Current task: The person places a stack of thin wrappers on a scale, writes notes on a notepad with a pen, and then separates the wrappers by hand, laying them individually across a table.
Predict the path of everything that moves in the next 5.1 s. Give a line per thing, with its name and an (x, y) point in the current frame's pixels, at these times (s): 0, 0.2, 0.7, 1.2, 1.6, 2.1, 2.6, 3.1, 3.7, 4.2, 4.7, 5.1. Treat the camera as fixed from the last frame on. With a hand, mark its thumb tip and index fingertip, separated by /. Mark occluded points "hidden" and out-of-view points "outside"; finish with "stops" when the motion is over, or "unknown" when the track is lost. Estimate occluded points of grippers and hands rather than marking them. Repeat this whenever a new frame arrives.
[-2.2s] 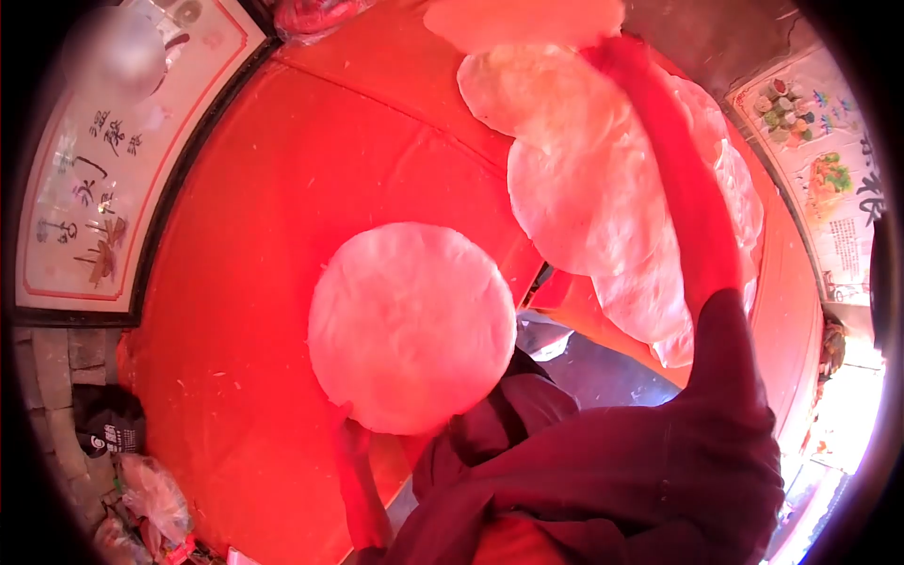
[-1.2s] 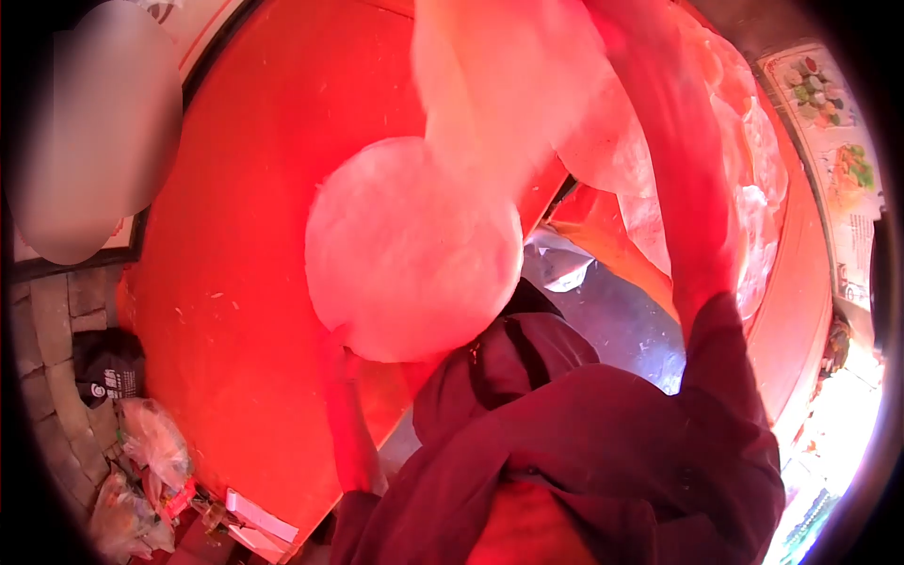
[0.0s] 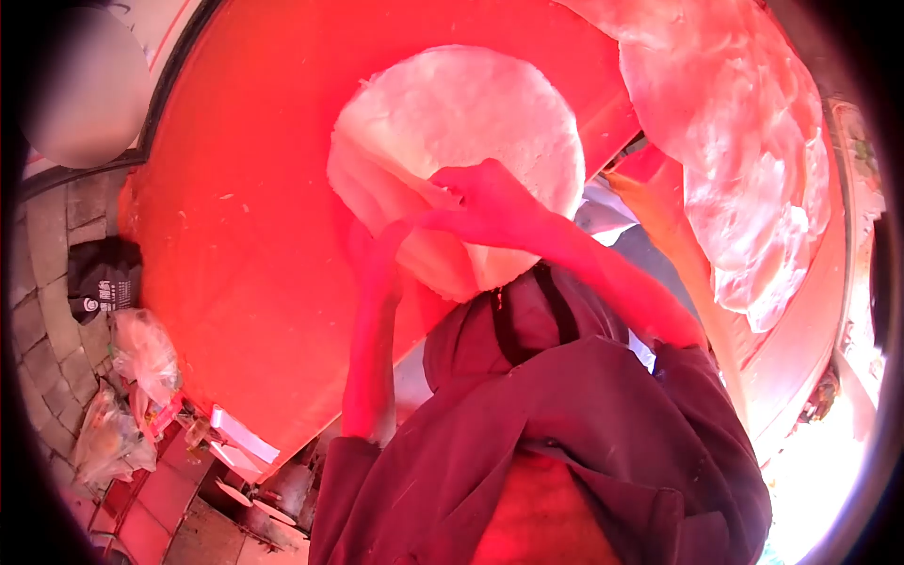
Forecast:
thin round wrapper: (456, 167) (457, 168) (642, 99) (638, 114) stops
thin round wrapper: hidden hidden (410, 189) (410, 189) (416, 173) (410, 183) (493, 36) outside stops
thin round wrapper: hidden hidden hidden hidden hidden hidden (384, 207) (384, 207) (385, 197) outside outside outside
thin round wrapper: hidden hidden hidden hidden hidden hidden hidden hidden hidden (382, 205) (382, 205) (386, 185)
left hand: (398, 220)/(389, 190) (395, 217)/(386, 187) (331, 249)/(324, 229) (345, 268)/(339, 245) (357, 241)/(350, 209) (349, 251)/(342, 226) (312, 277)/(314, 253) (313, 295)/(320, 268) (340, 264)/(329, 242) (322, 283)/(319, 261) (309, 296)/(318, 266) (329, 263)/(327, 230)
right hand: (435, 220)/(437, 196) (448, 209)/(452, 196) (762, 72)/(744, 51) (665, 200)/(650, 217) (398, 242)/(396, 215) (371, 252)/(387, 241) (620, 16)/(598, 16) (484, 128)/(477, 114) (366, 256)/(358, 233) outside unknown

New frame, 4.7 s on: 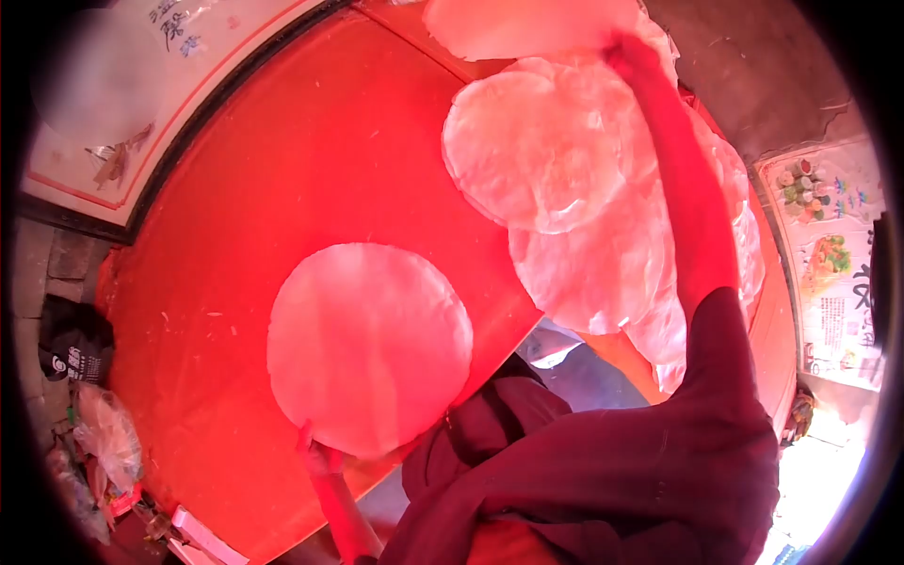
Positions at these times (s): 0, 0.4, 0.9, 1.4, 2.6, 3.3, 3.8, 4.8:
thin round wrapper: (530, 23) (493, 51) stops
thin round wrapper: (369, 349) (372, 330) (376, 337) (643, 107) (627, 117) hidden hidden hidden
thin round wrapper: hidden hidden hidden (368, 348) (366, 338) (523, 228) (524, 264) (524, 264)
thin round wrapper: hidden hidden hidden hidden hidden (344, 369) (349, 354) (457, 213)
left hand: (305, 424)/(310, 397) (333, 400)/(325, 369) (309, 415)/(303, 393) (308, 406)/(302, 383) (317, 410)/(306, 382) (279, 422)/(275, 399) (309, 412)/(298, 385) (264, 446)/(262, 424)
right hand: (600, 38)/(594, 39) (386, 363)/(375, 340) (410, 326)/(393, 307) (675, 83)/(674, 83) (353, 418)/(339, 376) (619, 219)/(614, 201) (343, 434)/(330, 386) (528, 153)/(529, 131)

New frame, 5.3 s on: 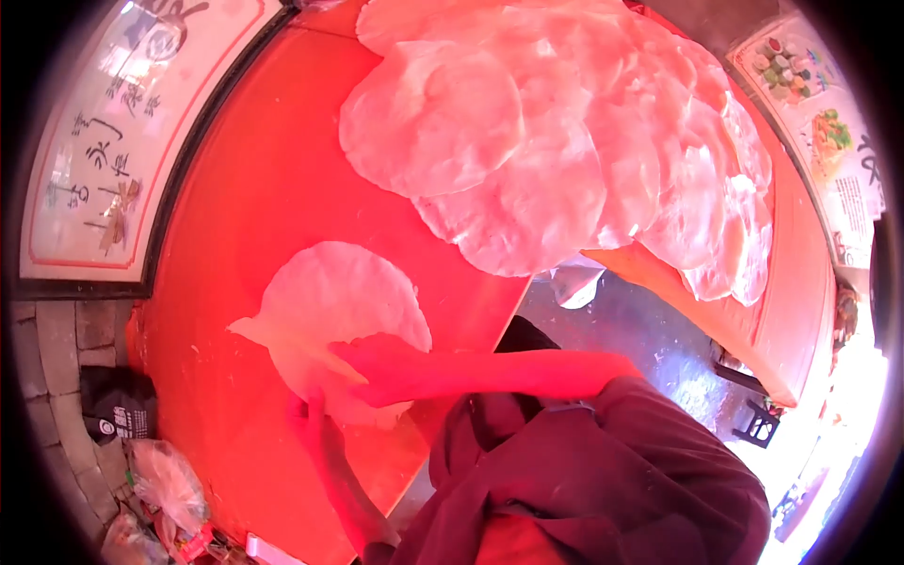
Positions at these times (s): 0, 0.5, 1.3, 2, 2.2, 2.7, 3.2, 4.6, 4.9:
thin round wrapper: (339, 325) (338, 148) (480, 110) hidden hidden hidden hidden hidden hidden
thin wrapper with torn edge: hidden (305, 375) (340, 169) (400, 144) stops
thin round wrapper: hidden hidden (745, 246) (745, 246) (745, 246) (766, 247) (801, 271) (773, 251) (773, 251)
thin round wrapper: hidden hidden hidden (737, 262) (737, 262) (737, 262) (737, 262) (721, 255) (724, 238)
thin round wrapper: hidden hidden hidden hidden hidden hidden hidden (716, 258) (725, 235)
left hand: (303, 400)/(298, 379) (258, 443)/(254, 424) (382, 166)/(371, 151) (631, 302)/(628, 274) (660, 328)/(663, 303) (706, 292)/(709, 274) (720, 274)/(722, 260) (738, 255)/(736, 254) (731, 251)/(731, 246)
right hand: (361, 398)/(352, 368) (348, 57)/(350, 45) (611, 390)/(616, 383) (756, 322)/(749, 321) (763, 300)/(755, 302) (792, 280)/(787, 283) (856, 257)/(851, 252) (749, 262)/(743, 260) (763, 263)/(767, 256)

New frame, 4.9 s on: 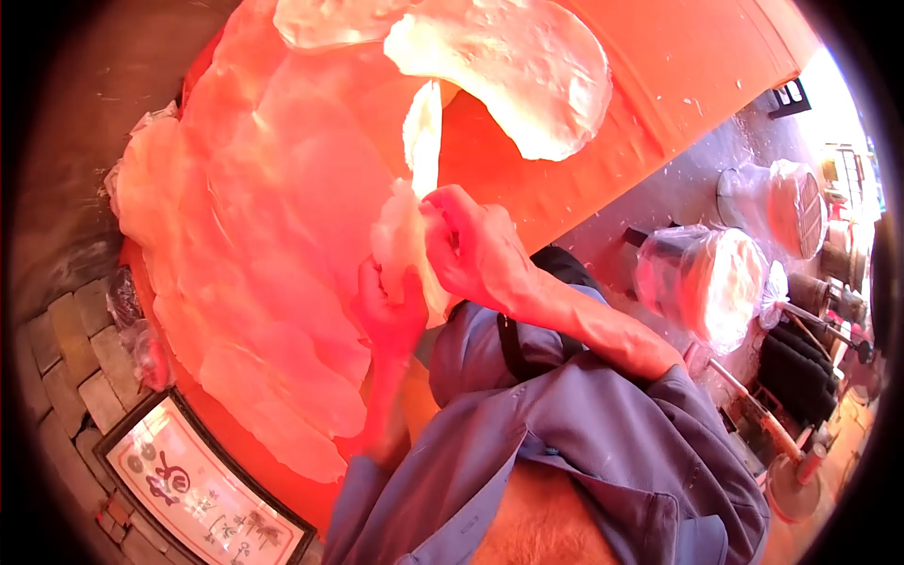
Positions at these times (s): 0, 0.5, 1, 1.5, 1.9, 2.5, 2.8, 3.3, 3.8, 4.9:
thin round wrapper: (403, 233) (312, 230) (241, 304) (329, 124) (461, 157) (455, 177) stops
thin round wrapper: (427, 177) (423, 190) (510, 178) (686, 33) outside (524, 65) stops
thin round wrapper: (342, 17) (342, 17) (342, 17) (342, 17) (342, 17) (342, 17) (342, 17) outside outside outside
left hand: (406, 268)/(394, 273) (277, 304)/(269, 314) (152, 386)/(136, 340) (429, 101)/(395, 67) (561, 174)/(535, 153) (482, 164)/(481, 161) (351, 64)/(343, 67) (340, 15)/(333, 22) unknown
right hand: (444, 230)/(439, 206) (480, 202)/(479, 161) (606, 121)/(600, 82) unknown

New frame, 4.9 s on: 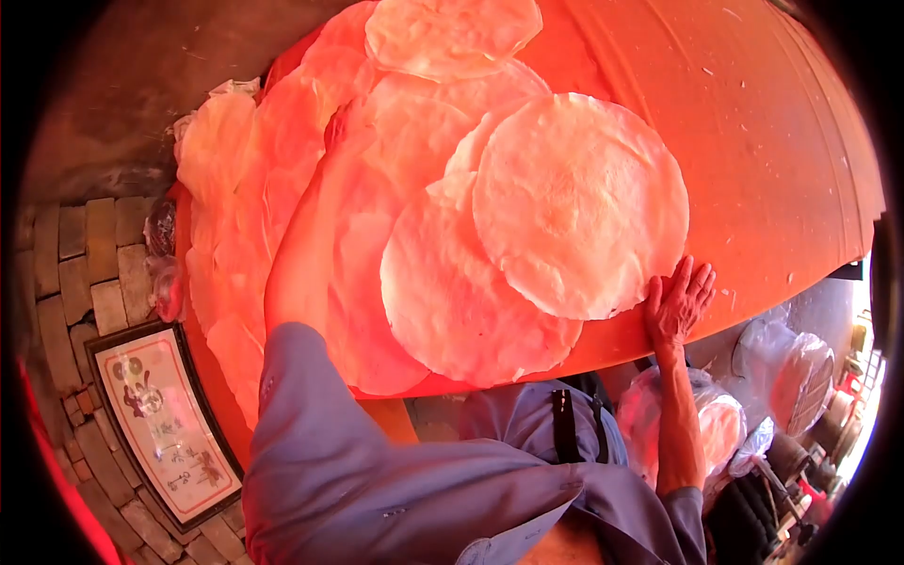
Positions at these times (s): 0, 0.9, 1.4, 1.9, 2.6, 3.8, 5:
thin round wrapper: (452, 30) (452, 30) (452, 30) (452, 30) (448, 38) (504, 104) (504, 104)
thin round wrapper: (431, 120) (384, 37) (502, 26) (597, 47) (597, 47) (597, 47) (590, 41)
left hand: (372, 121)/(367, 105) outside outside outside outside (563, 193)/(566, 161) (658, 102)/(657, 92)

